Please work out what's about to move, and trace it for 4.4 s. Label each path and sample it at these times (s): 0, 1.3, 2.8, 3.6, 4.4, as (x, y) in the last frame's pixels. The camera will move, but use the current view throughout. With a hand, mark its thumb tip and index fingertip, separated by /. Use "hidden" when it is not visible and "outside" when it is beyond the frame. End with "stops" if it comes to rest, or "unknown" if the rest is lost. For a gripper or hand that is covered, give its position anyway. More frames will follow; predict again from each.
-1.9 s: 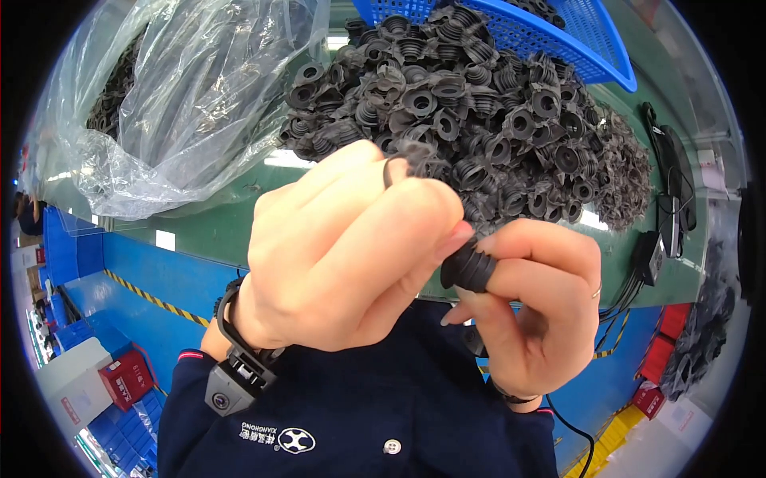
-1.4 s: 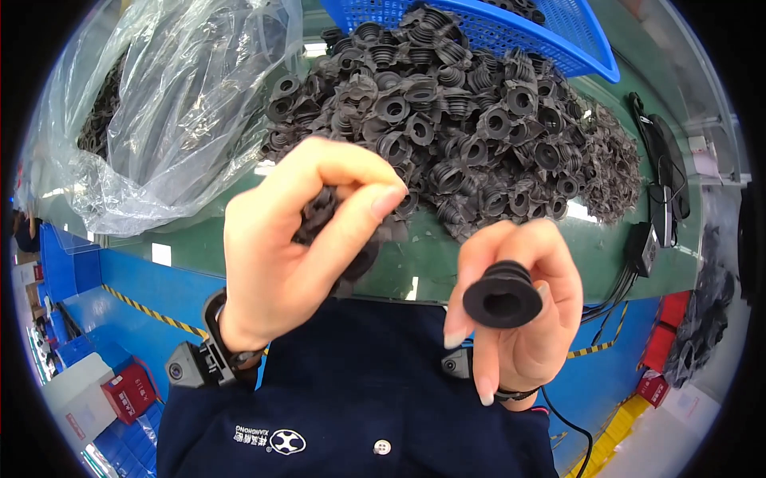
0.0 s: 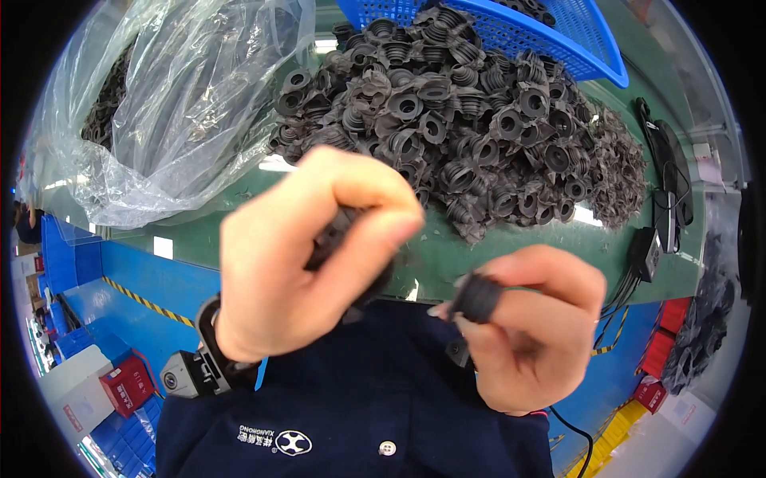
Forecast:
black ribbed rubber grommet: (476, 298) (483, 234) (468, 265) (440, 260) (503, 294)
bunch of rubber trimming scraps: (341, 239) (415, 208) (411, 234) (333, 143) (413, 226)
left hand: (385, 218)/(393, 197) (444, 247)/(430, 233) (460, 295)/(417, 265) (402, 203)/(372, 197) (474, 347)/(430, 270)
right hand: (455, 316)/(484, 304) (475, 253)/(551, 148) (460, 325)/(485, 212) (460, 278)/(478, 251) (458, 318)/(526, 284)

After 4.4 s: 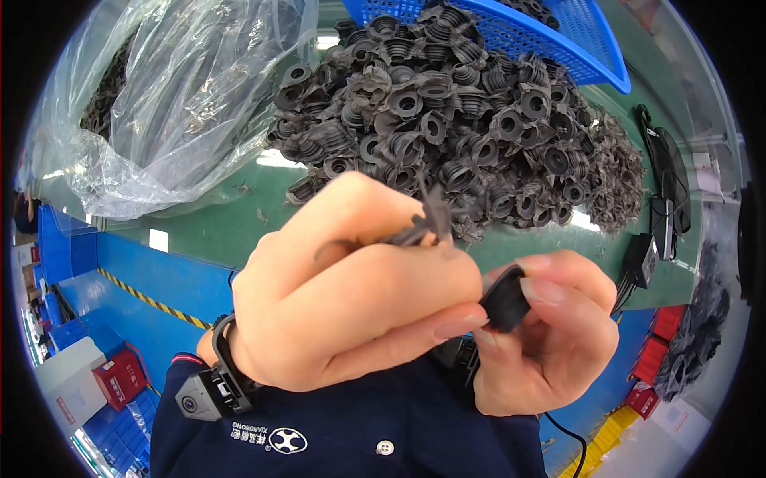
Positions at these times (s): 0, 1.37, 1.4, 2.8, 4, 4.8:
black ribbed rubber grommet: (504, 300) (500, 308) (501, 309) (503, 277) (487, 323) (486, 328)
bunch of rubber trimming scraps: (413, 227) (326, 218) (325, 217) (348, 227) (346, 211) (335, 135)
left hand: (473, 354)/(430, 273) (385, 176)/(373, 153) (411, 201)/(397, 161) (445, 303)/(412, 223) (435, 364)/(442, 227) (398, 223)/(393, 225)
right hand: (457, 322)/(529, 290) (449, 312)/(562, 276) (453, 309)/(575, 270) (457, 297)/(521, 213) (534, 271)/(452, 257) (531, 287)/(434, 276)

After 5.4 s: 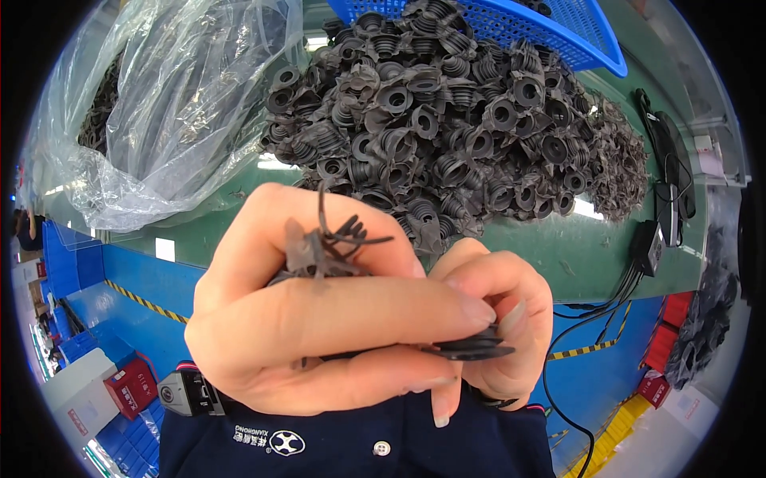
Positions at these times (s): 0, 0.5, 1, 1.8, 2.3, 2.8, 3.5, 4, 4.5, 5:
bunch of rubber trimming scraps: (321, 253) hidden hidden hidden (356, 233) (641, 188) hidden hidden hidden hidden
left hand: (448, 396)/(431, 300) (368, 211)/(387, 187) (349, 222)/(360, 205) (260, 190)/(264, 199) (324, 159)/(388, 131) (410, 254)/(442, 223) (362, 222)/(375, 197) (347, 226)/(363, 203) (330, 207)/(341, 186) (326, 223)/(338, 195)

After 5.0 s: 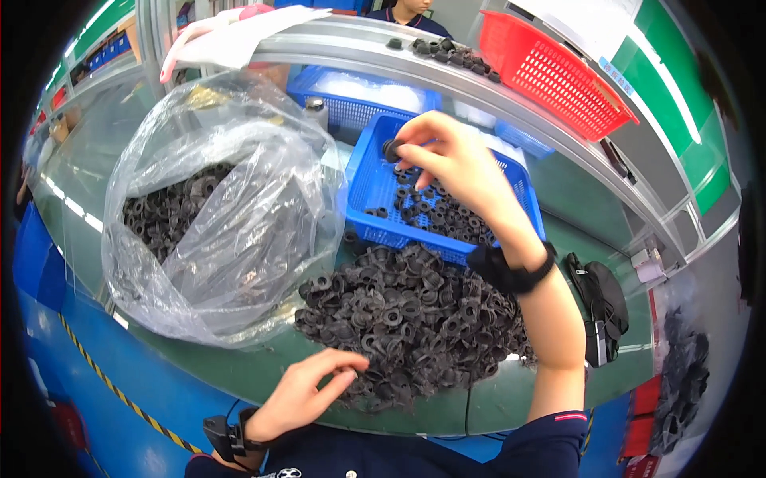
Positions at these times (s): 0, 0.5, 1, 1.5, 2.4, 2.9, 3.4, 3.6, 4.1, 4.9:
black ribbed rubber grommet: (393, 151) (413, 407) (407, 403) (416, 407) (427, 414) (426, 415) (414, 394) (397, 322) (410, 24) (404, 31)
left hand: (353, 375)/(362, 361) (407, 469)/(401, 363) (373, 382)/(401, 373) (382, 384)/(406, 379) (390, 397)/(400, 384) (390, 399)/(402, 386) (401, 391)/(401, 352) (375, 320)/(376, 281) (409, 27)/(404, 15) (407, 41)/(403, 30)
right hand: (410, 154)/(409, 147) (416, 406)/(446, 389) (436, 404)/(439, 366) (448, 406)/(445, 376) (460, 417)/(451, 372) (461, 422)/(451, 387) (461, 383)/(443, 351) (439, 364)/(423, 331) (439, 389)/(422, 365) (442, 399)/(423, 387)

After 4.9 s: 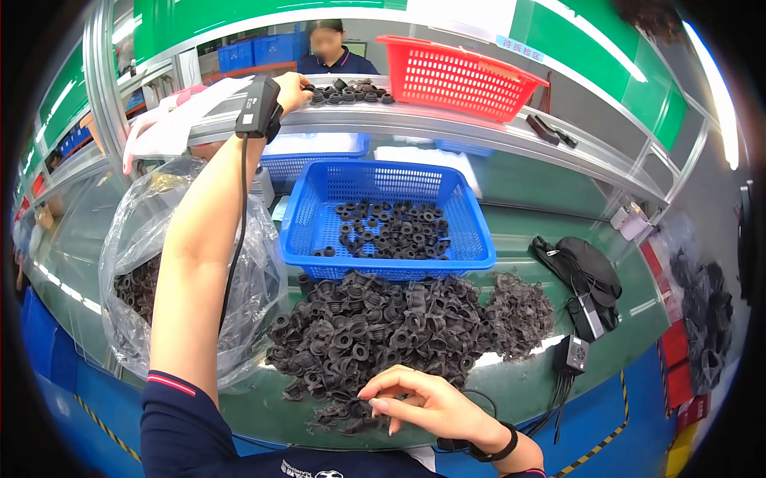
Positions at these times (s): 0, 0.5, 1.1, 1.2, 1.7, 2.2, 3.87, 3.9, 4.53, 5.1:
black ribbed rubber grommet: hidden hidden hidden hidden hidden hidden hidden hidden (350, 216) (365, 222)
left hand: (315, 96)/(311, 86) (324, 77)/(312, 66) (352, 88)/(363, 77) (361, 84)/(355, 71) (341, 65)/(324, 51) (345, 385)/(361, 346) (350, 401)/(357, 361) stops
right hand: (383, 403)/(367, 394) (387, 404)/(372, 396) (394, 400)/(379, 394) (391, 401)/(376, 396) (388, 410)/(373, 403) (393, 410)/(378, 394) (381, 225)/(378, 213) (379, 222)/(377, 214) (351, 215)/(352, 213) (358, 213)/(353, 228)

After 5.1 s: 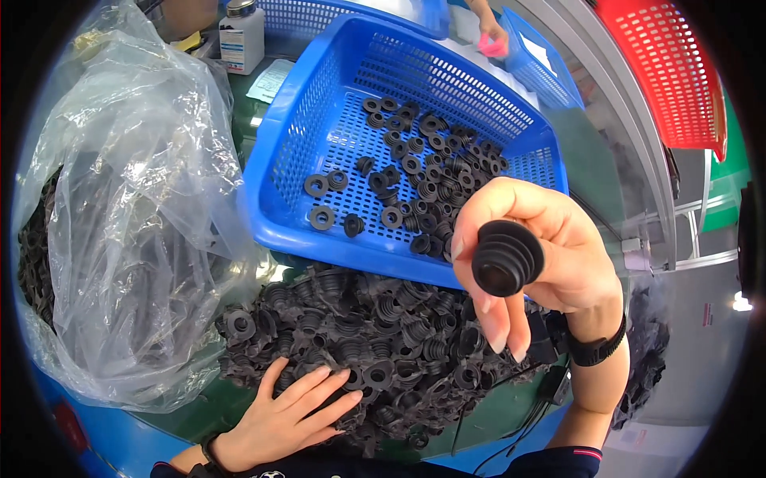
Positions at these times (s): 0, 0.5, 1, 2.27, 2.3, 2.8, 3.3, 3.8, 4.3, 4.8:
black ribbed rubber grommet: (506, 257) (446, 325) (506, 227) hidden hidden hidden hidden hidden hidden hidden
untrimmed black rubber piece: hidden hidden hidden hidden hidden hidden hidden (367, 455) (367, 455) (349, 474)
left hand: (335, 435)/(356, 398) (335, 434)/(358, 395) (333, 434)/(357, 395) (213, 402)/(210, 393) (226, 397)/(224, 390) (233, 335)/(231, 328) (231, 292)/(230, 284) (240, 424)/(239, 412) (325, 463)/(323, 461) (319, 468)/(313, 463)
right hand: (503, 229)/(451, 234) (481, 313)/(489, 269) (549, 206)/(530, 190) outside outside outside (449, 470)/(440, 460) (494, 471)/(494, 457) outside (411, 477)/(417, 467)

